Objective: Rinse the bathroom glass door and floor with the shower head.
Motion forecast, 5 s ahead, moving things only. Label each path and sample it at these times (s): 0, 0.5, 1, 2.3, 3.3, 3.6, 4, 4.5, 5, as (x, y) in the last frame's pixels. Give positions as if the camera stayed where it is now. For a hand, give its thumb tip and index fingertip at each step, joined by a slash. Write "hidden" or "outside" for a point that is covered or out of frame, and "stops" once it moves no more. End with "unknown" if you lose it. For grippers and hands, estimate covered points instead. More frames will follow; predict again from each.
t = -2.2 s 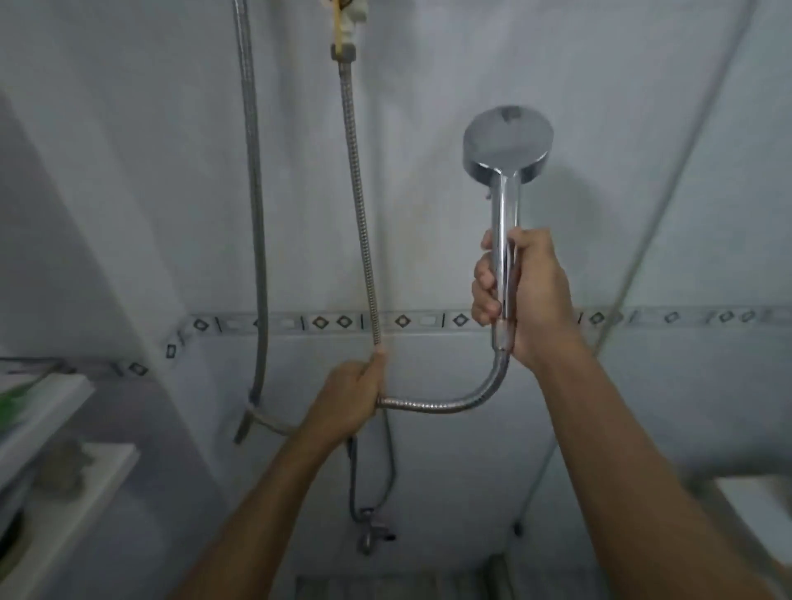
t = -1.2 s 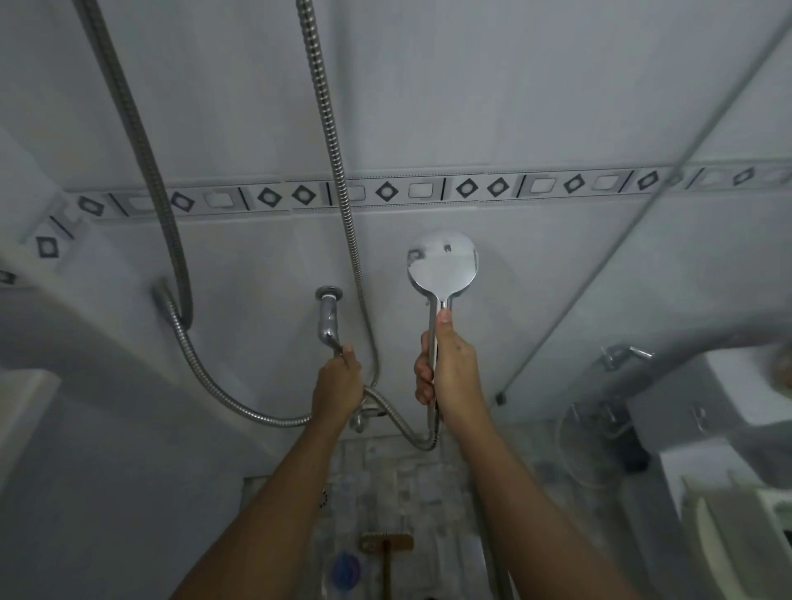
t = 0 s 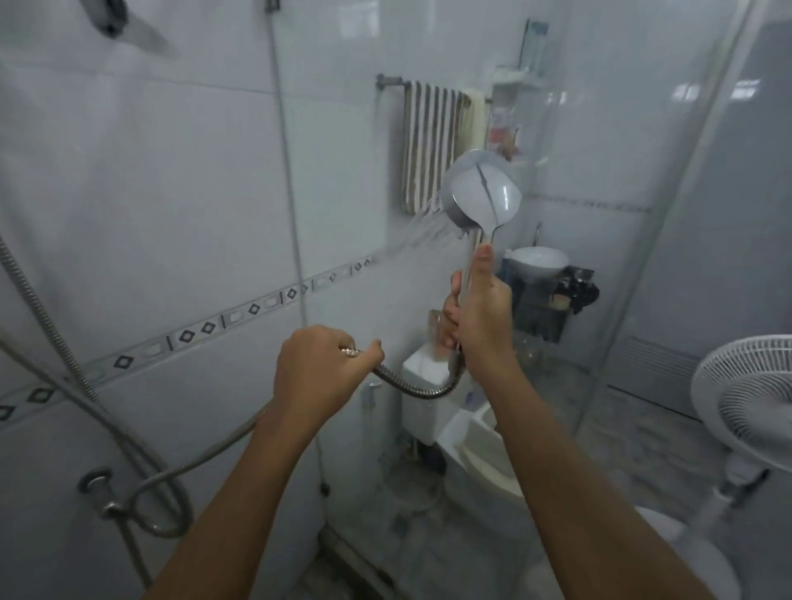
chrome shower head: (480, 225) (612, 284) (674, 364) outside outside outside outside (449, 122) (428, 259)
flexible metal shower hose: (229, 440) (358, 471) (433, 534) (564, 220) (390, 37) (339, 25) (327, 94) (223, 367) (224, 455)
left hand: (377, 346)/(334, 373) (499, 409)/(460, 435) (591, 489)/(533, 502) (545, 176)/(501, 197) outside/(332, 23) outside/(284, 20) (303, 66)/(279, 92) (343, 252)/(312, 280) (345, 373)/(314, 399)
right hand: (484, 244)/(454, 291) (622, 307)/(580, 361) (691, 385)/(650, 440) outside/(704, 85) outside outside outside (446, 144)/(423, 196) (425, 277)/(413, 319)

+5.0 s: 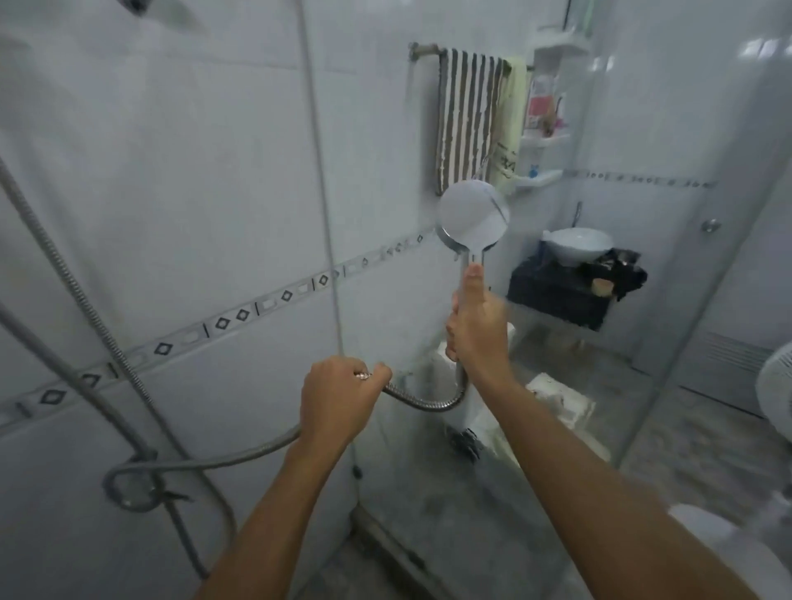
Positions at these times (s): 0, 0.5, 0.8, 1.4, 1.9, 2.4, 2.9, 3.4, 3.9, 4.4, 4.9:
chrome shower head: (473, 245) (591, 353) (637, 405) outside outside (424, 148) (371, 371) outside outside outside outside
flexible metal shower hose: (260, 452) (364, 513) (416, 548) (475, 389) (566, 64) (252, 385) (256, 575) outside outside outside outside
left hand: (381, 368)/(349, 395) (503, 464)/(465, 490) (561, 514)/(523, 540) (631, 281)/(591, 314) (534, 12)/(504, 48) (368, 268)/(347, 293) (348, 504)/(336, 545) outside outside outside outside
right hand: (469, 265)/(454, 311) (595, 381)/(581, 433) (652, 430)/(633, 482) outside/(751, 220) outside (431, 152)/(423, 205) (380, 381)/(382, 419) outside outside outside outside

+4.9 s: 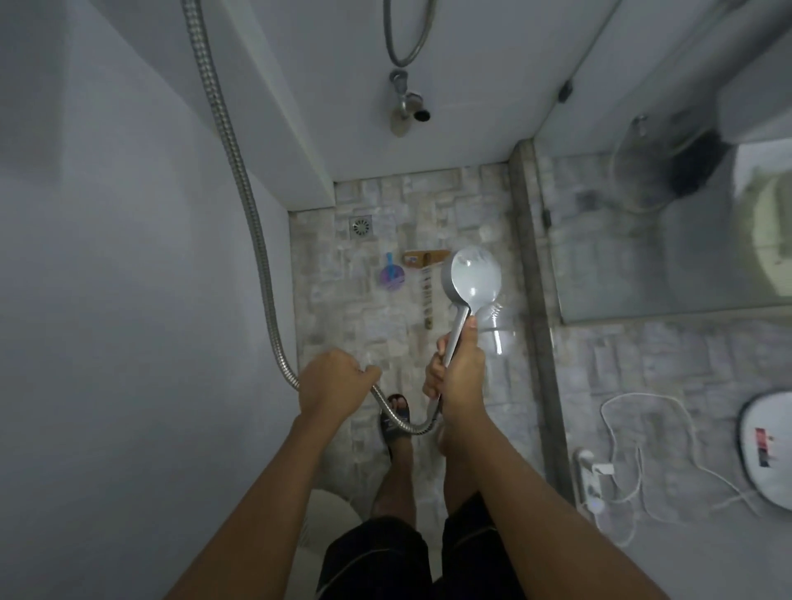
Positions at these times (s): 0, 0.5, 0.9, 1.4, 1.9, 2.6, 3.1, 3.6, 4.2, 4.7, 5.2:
chrome shower head: (469, 302) (648, 287) (704, 222) (721, 98) (530, 166) (368, 264) (363, 201) (314, 61) outside (355, 38) (410, 113)
flexible metal shower hose: (276, 344) (415, 286) (453, 243) (449, 147) (343, 199) (188, 343) (210, 308) (209, 200) (247, 111) (262, 125) (284, 141)
left hand: (373, 371)/(353, 394) (508, 328)/(487, 344) (551, 273)/(532, 293) (534, 170)/(518, 189) (408, 233)/(388, 263) (268, 364)/(250, 402) (246, 349)/(234, 391) (213, 234)/(216, 265) (242, 150)/(236, 176) (257, 159)/(246, 184) (301, 191)/(283, 210)
right hand: (471, 315)/(438, 353) (645, 300)/(595, 328) (701, 238)/(644, 265) (707, 117)/(647, 151) (533, 178)/(493, 219) (371, 274)/(347, 324) (369, 216)/(342, 269) (319, 78)/(296, 137) outside/(326, 49) (364, 56)/(337, 103) (409, 123)/(372, 163)

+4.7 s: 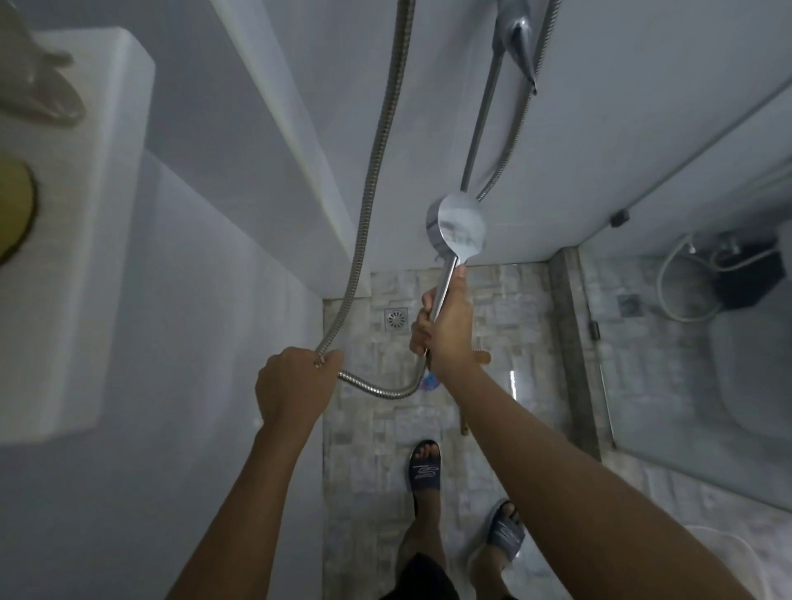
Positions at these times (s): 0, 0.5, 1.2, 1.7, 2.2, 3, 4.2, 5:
chrome shower head: (453, 250) (504, 320) (650, 252) outside outside outside outside (446, 406)
flexible metal shower hose: (342, 315) (363, 332) (428, 275) (502, 238) (515, 317) outside outside (215, 530)
left hand: (333, 351)/(321, 384) (377, 384)/(360, 415) (461, 326)/(446, 351) (570, 283)/(542, 311) (607, 376)/(583, 403) outside outside (303, 534)/(295, 598)
right hand: (460, 265)/(428, 311) (504, 333)/(458, 364) (650, 274)/(592, 306) outside/(737, 250) outside outside outside (455, 419)/(421, 473)

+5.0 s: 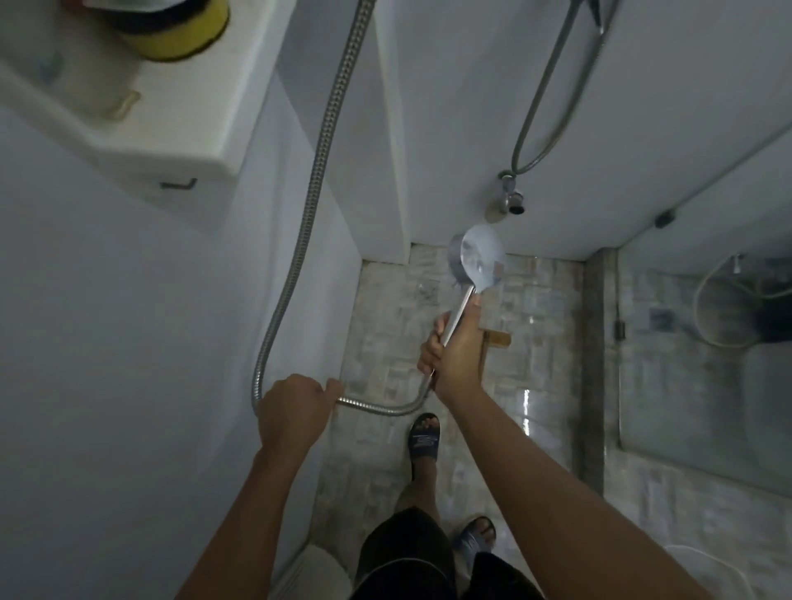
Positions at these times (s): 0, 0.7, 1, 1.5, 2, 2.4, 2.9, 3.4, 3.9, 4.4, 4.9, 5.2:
chrome shower head: (473, 281) (467, 212) (472, 268) (619, 360) outside outside outside outside outside outside outside outside
flexible metal shower hose: (265, 350) (294, 278) (311, 299) (380, 332) (494, 343) (499, 262) (475, 173) (564, 70) (567, 6) (557, 37) outside outside
left hand: (329, 381)/(317, 418) (322, 311)/(308, 338) (359, 337)/(338, 361) (440, 383)/(418, 406) (558, 415)/(539, 440) (539, 329)/(517, 358) (534, 237)/(499, 263) (611, 127)/(559, 168) (621, 23)/(555, 74) (569, 73)/(528, 107) (592, 43)/(547, 97) outside/(597, 19)
right hand: (479, 295)/(441, 334) (469, 224)/(431, 257) (477, 280)/(442, 313) (612, 376)/(555, 392) outside/(719, 443) outside/(698, 322) outside/(702, 232) outside/(771, 132) outside/(715, 28) outside/(688, 35) outside/(781, 12) outside

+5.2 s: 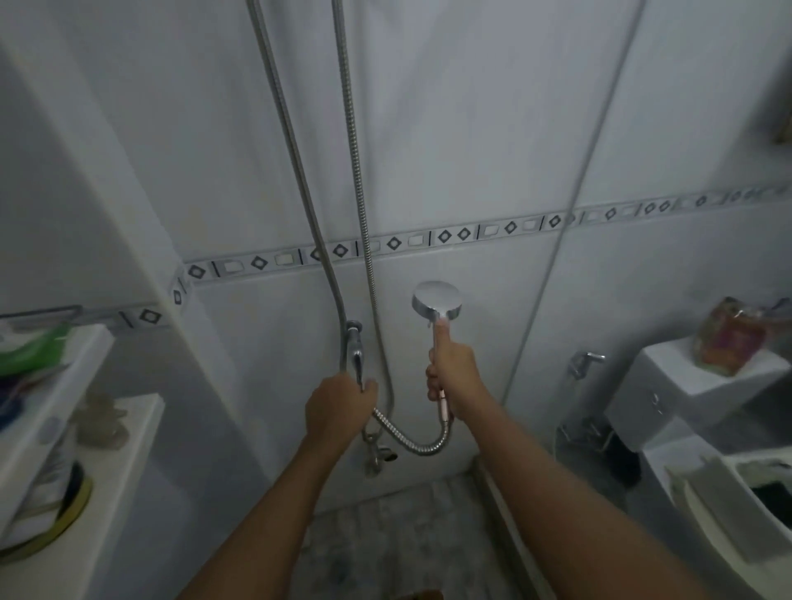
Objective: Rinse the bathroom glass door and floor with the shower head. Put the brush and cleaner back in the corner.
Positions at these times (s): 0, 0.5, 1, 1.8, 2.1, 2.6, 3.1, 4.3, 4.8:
chrome shower head: (438, 317) (573, 21) outside outside outside outside hidden hidden hidden
flexible metal shower hose: (343, 340) (417, 213) outside outside outside outside (395, 174) hidden hidden
wooden scrub brush: (423, 595) hidden hidden hidden hidden hidden hidden outside (421, 588)
left hand: (368, 375)/(354, 403) (393, 164)/(387, 210) outside outside outside outside/(488, 22) (391, 234)/(380, 213) outside outside
right hand: (445, 310)/(437, 353) (552, 56)/(526, 59) outside outside outside outside (409, 139)/(405, 147) outside outside

